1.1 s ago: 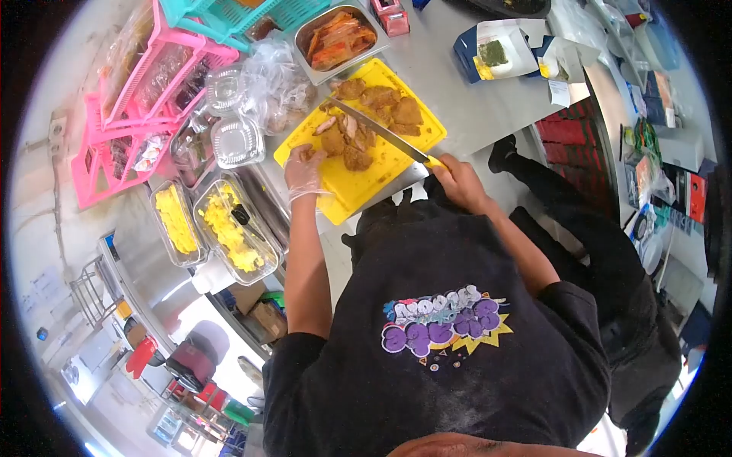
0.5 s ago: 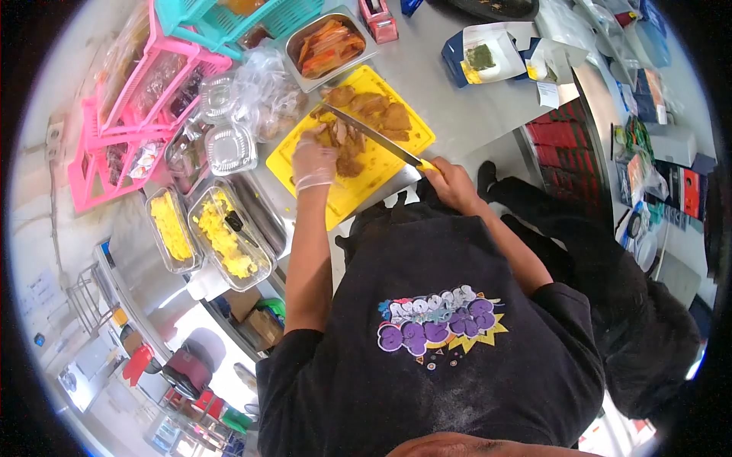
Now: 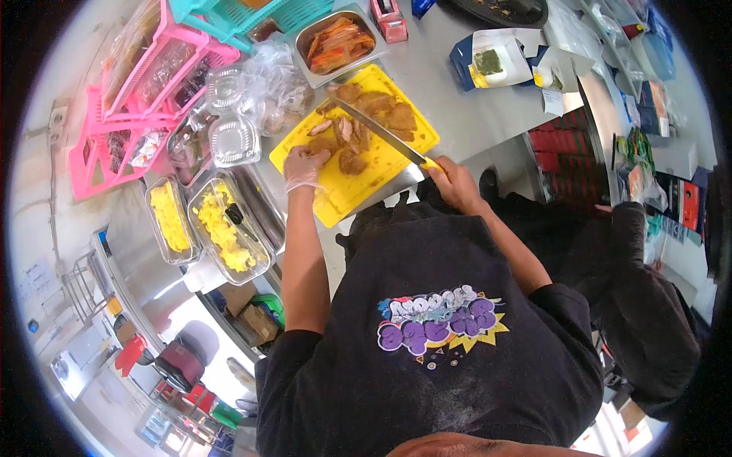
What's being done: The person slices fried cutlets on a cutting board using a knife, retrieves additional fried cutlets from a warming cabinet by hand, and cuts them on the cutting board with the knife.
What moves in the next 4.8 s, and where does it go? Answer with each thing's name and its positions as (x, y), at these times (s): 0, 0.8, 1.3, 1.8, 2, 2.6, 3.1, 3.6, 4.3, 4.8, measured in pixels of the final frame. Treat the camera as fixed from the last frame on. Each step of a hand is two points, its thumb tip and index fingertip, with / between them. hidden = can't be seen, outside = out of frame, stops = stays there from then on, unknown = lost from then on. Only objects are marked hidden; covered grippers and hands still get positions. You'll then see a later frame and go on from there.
long knife with yellow handle: (391, 138) (386, 136) (382, 184) (408, 158) (421, 141) (373, 165) (348, 173) (345, 184) (339, 178) (351, 179)
brown fried cutlet piece: (321, 146) (308, 164) (313, 150) (313, 150) (313, 150) (316, 157) (316, 173) (311, 175) (317, 168) (322, 164)
left hand: (327, 154)/(309, 150) (303, 158)/(300, 158) (310, 173)/(299, 174) (355, 172)/(346, 160) (375, 129)/(362, 112) (329, 166)/(316, 147) (331, 183)/(315, 167) stops
right hand: (431, 170)/(430, 163) (430, 168)/(429, 162) (428, 195)/(437, 188) (449, 192)/(454, 192) (456, 182)/(459, 184) (416, 189)/(425, 182) (378, 198)/(385, 187) (372, 208)/(388, 207) (376, 209)/(397, 212) (386, 211)/(404, 213)

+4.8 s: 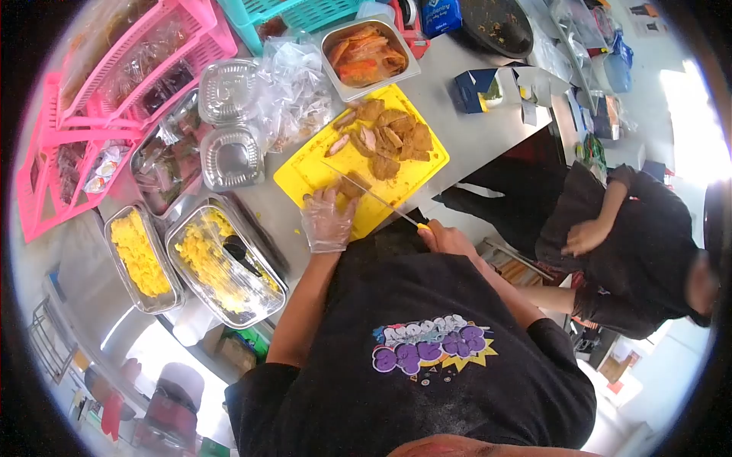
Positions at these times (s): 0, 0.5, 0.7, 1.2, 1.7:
long knife with yellow handle: (383, 201) (354, 178) (366, 179) (361, 181) (355, 184)
left hand: (354, 201)/(337, 186) (345, 201)/(326, 185) (269, 210)/(282, 191) (349, 147)/(343, 137) (381, 150)/(367, 130)
right hand: (420, 231)/(430, 231) (378, 197)/(390, 191) (386, 197)/(398, 175) (395, 251)/(392, 245) (400, 217)/(379, 195)

